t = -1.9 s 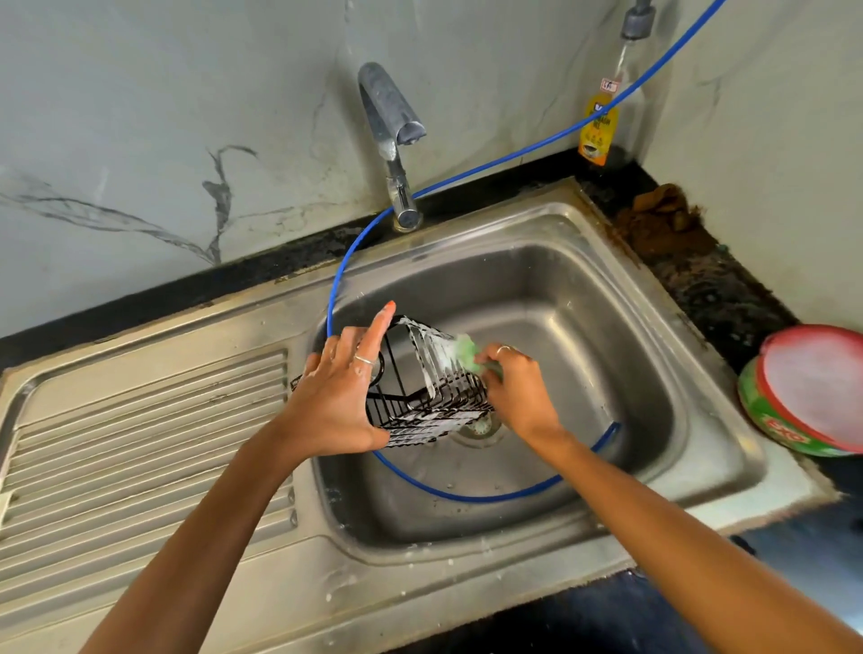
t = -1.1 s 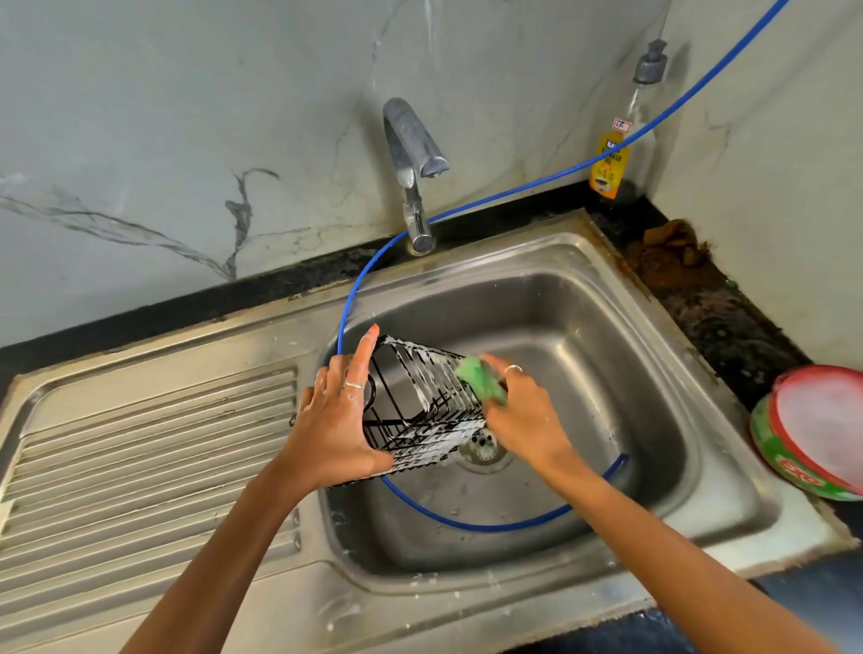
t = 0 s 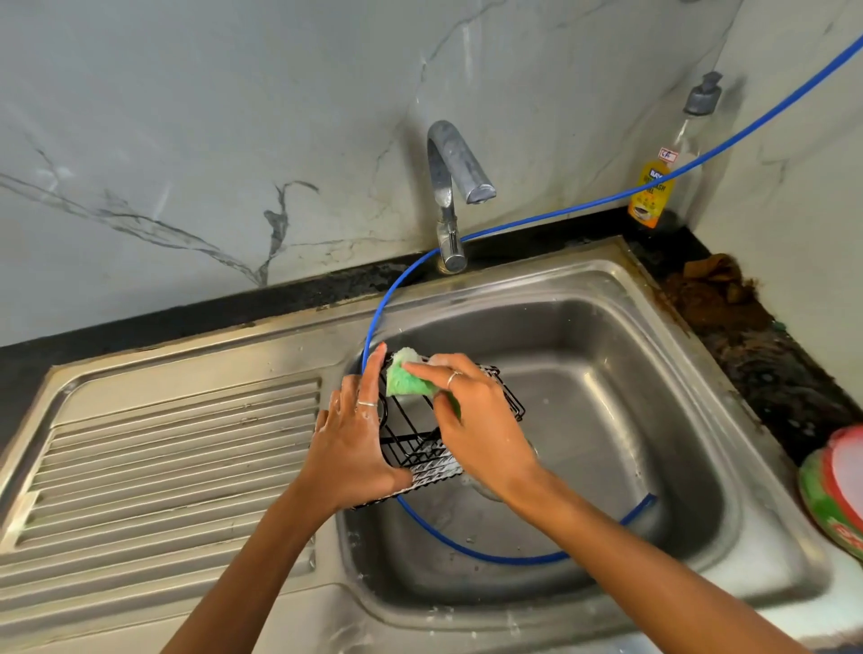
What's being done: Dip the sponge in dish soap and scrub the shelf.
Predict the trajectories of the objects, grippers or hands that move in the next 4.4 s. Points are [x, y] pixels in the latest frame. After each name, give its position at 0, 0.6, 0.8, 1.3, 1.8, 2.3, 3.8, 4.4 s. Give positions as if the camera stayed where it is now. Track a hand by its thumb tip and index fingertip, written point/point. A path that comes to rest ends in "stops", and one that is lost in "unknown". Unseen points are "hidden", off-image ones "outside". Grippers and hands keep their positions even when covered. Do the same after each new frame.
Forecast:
black wire shelf basket: [421, 432] [428, 423] [421, 429] [419, 420] [428, 415] [437, 412] [486, 402] [562, 392]
green sponge: [407, 376] [451, 362] [392, 369] [423, 360] [442, 359] [477, 374] [590, 211] [502, 203]
left hand: [417, 471]/[383, 338] [421, 485]/[387, 353] [419, 483]/[380, 370] [426, 477]/[388, 351] [424, 475]/[380, 348] [425, 474]/[395, 343] [412, 494]/[416, 474] [427, 287]/[493, 345]
right hand: [445, 391]/[408, 360] [480, 375]/[449, 349] [430, 387]/[399, 353] [456, 372]/[429, 349] [470, 369]/[444, 349] [504, 388]/[480, 365] [582, 195]/[593, 194] [491, 204]/[499, 204]

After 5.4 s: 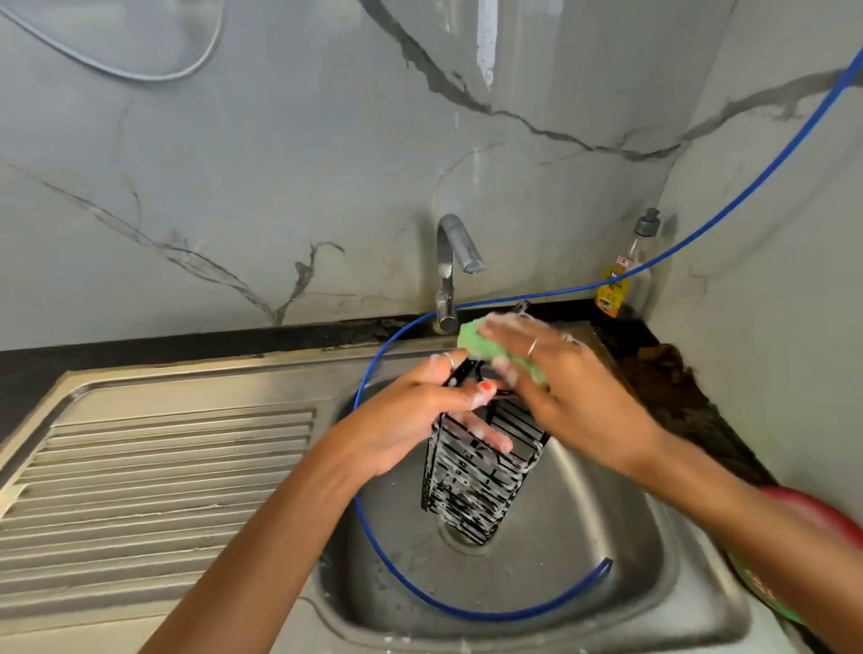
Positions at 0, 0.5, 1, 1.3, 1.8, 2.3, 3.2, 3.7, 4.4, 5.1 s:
black wire shelf basket: [481, 452] [478, 438] [472, 448] [467, 445] [482, 410] [487, 409] [501, 435] [520, 487] [517, 464] [526, 444]
green sponge: [485, 341] [515, 319] [483, 357] [460, 405] [511, 343] [530, 351] [554, 433] [554, 392] [513, 400] [519, 387]
left hand: [503, 397]/[515, 363] [483, 401]/[501, 356] [466, 332]/[510, 369] [462, 309]/[492, 334] [448, 324]/[480, 332] [433, 347]/[467, 340] [466, 425]/[510, 422] [458, 387]/[541, 440] [516, 413]/[541, 429] [517, 412]/[533, 397]
right hand: [495, 360]/[475, 329] [553, 364]/[499, 323] [529, 387]/[476, 339] [529, 439]/[450, 386] [547, 394]/[507, 353] [549, 415]/[525, 348] [536, 383]/[518, 399] [527, 389]/[525, 371] [533, 410]/[497, 359] [505, 358]/[483, 324]

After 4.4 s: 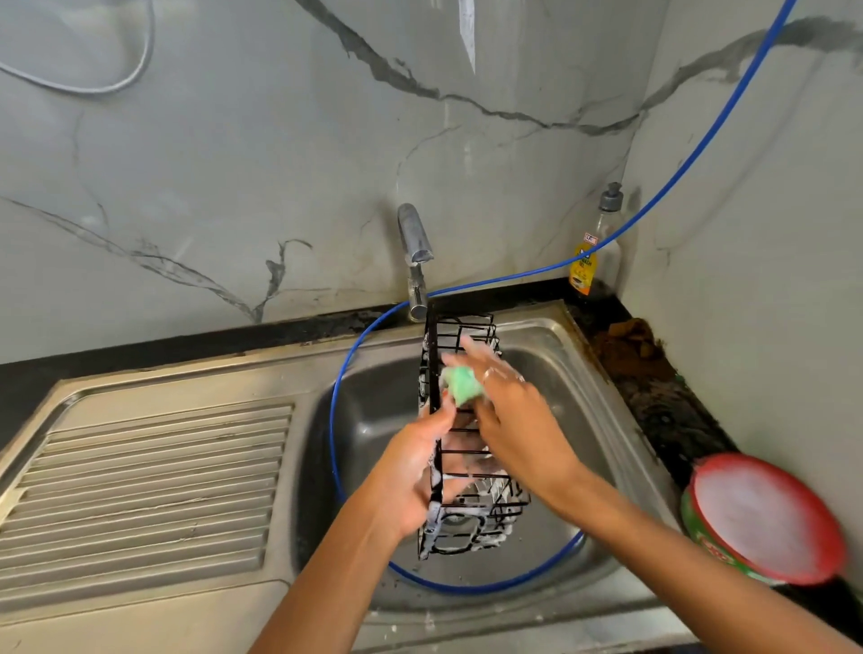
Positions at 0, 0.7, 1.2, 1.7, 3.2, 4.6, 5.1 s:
black wire shelf basket: [465, 445] [469, 426] [464, 420] [482, 418] [464, 422] [471, 425] [460, 391]
green sponge: [462, 384] [470, 371] [460, 357] [483, 273] [465, 290] [458, 367] [465, 425]
left hand: [462, 397]/[490, 410] [456, 396]/[479, 381] [457, 396]/[479, 379] [482, 404]/[492, 360] [458, 395]/[468, 359] [423, 353]/[470, 360] [430, 369]/[446, 359]
right hand: [482, 393]/[445, 345] [455, 343]/[435, 312] [476, 380]/[444, 338] [491, 273]/[480, 248] [524, 309]/[470, 279] [513, 397]/[463, 369] [555, 469]/[489, 435]

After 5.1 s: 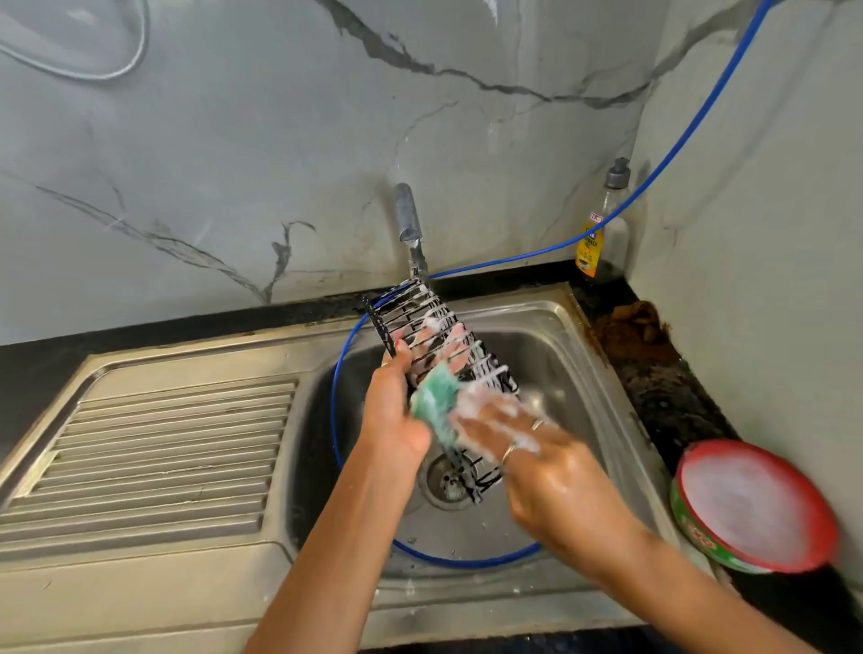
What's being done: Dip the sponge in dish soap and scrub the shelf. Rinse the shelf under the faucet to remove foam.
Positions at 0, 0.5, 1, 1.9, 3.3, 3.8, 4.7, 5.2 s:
black wire shelf basket: [445, 371] [451, 400] [458, 411] [441, 401] [467, 426] [448, 431] [411, 425] [405, 422]
green sponge: [440, 402] [489, 376] [459, 294] [471, 355] [740, 493] [719, 494] hidden hidden
chrome faucet lever handle: [419, 268] [419, 268] [419, 268] hidden hidden hidden [414, 272] [407, 288]
left hand: [415, 348]/[432, 339] [413, 367]/[432, 357] [394, 387]/[429, 388] [382, 379]/[417, 381] [447, 392]/[466, 396] [431, 385]/[453, 390] [383, 374]/[404, 378] [380, 375]/[400, 377]
right hand: [526, 448]/[463, 413] [566, 396]/[504, 363] [494, 308]/[470, 280] [523, 399]/[477, 357] [765, 513]/[774, 476] [734, 509]/[706, 501] [405, 302]/[415, 270] [398, 308]/[391, 283]

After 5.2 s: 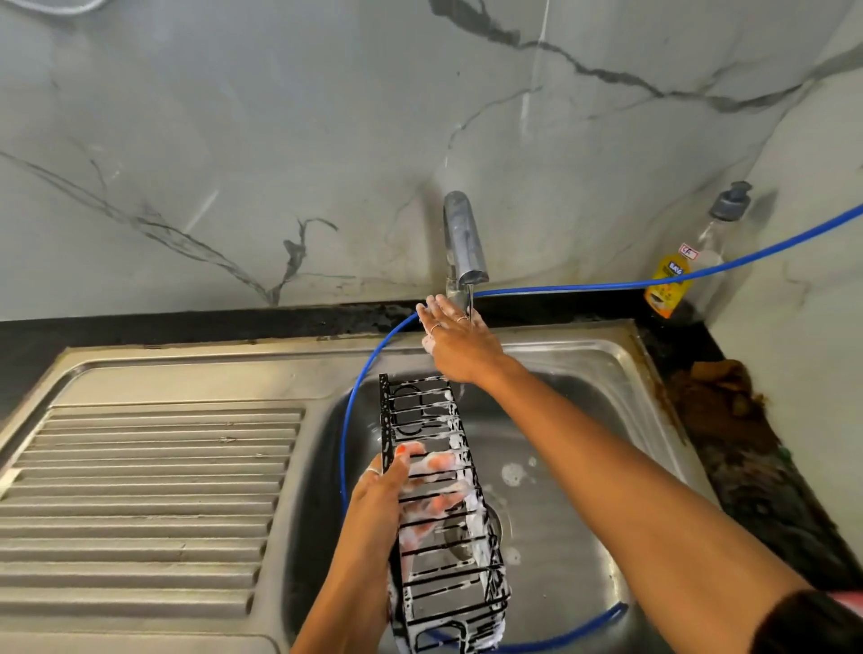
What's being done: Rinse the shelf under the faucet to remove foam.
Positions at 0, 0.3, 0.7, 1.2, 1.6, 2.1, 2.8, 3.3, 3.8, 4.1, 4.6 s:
black wire shelf basket: [441, 512] [453, 520] [470, 491] [485, 478] [505, 490] [504, 490] [492, 500] [489, 498] [470, 486] [471, 488] [474, 500]
left hand: [412, 444]/[436, 445] [426, 440]/[450, 442] [449, 404]/[467, 404] [454, 398]/[479, 395] [468, 414]/[500, 412] [464, 425]/[490, 418] [452, 439]/[477, 433] [451, 442]/[475, 437] [446, 455]/[471, 455] [448, 459]/[462, 457] [473, 439]/[454, 398]
right hand: [430, 335]/[422, 301] [465, 325]/[449, 306] [466, 351]/[460, 351] [483, 369]/[464, 374] [475, 371]/[458, 377] [463, 369]/[450, 375] [427, 351]/[428, 364] [421, 347]/[427, 366] [434, 385]/[458, 412] [436, 372]/[451, 391] [438, 372]/[459, 398]

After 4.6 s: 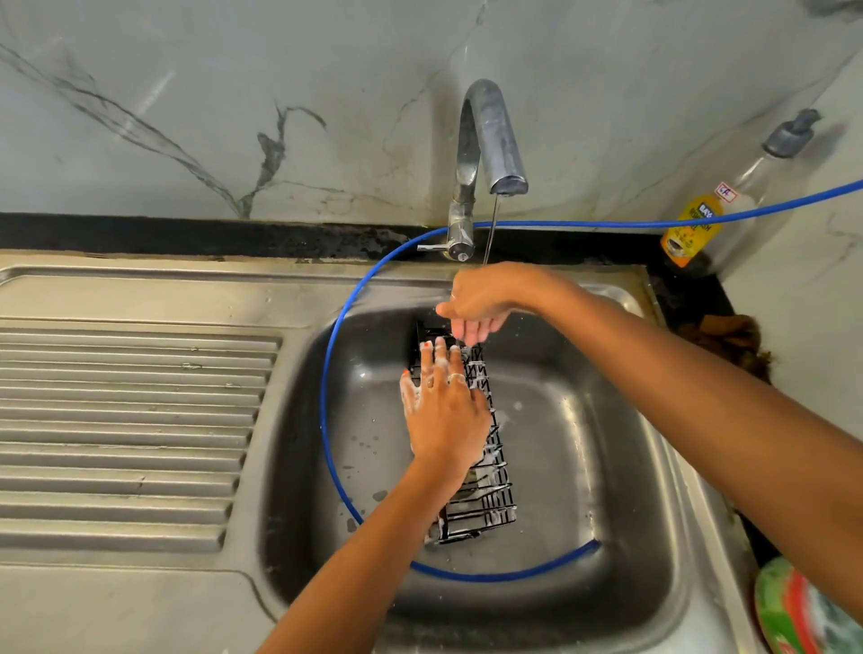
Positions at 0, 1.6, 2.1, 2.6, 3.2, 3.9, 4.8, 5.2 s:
left hand: [469, 381]/[450, 336] [489, 359]/[468, 320] [487, 357]/[467, 324] [446, 357]/[449, 324] [451, 350]/[453, 321] [442, 347]/[435, 323] [425, 339]/[433, 352] [424, 343]/[434, 349]
right hand: [437, 307]/[457, 337] [426, 286]/[441, 314] [401, 298]/[414, 313] [429, 284]/[450, 314] [448, 295]/[471, 323] [455, 283]/[466, 310] [448, 405]/[455, 363] [448, 384]/[450, 341]

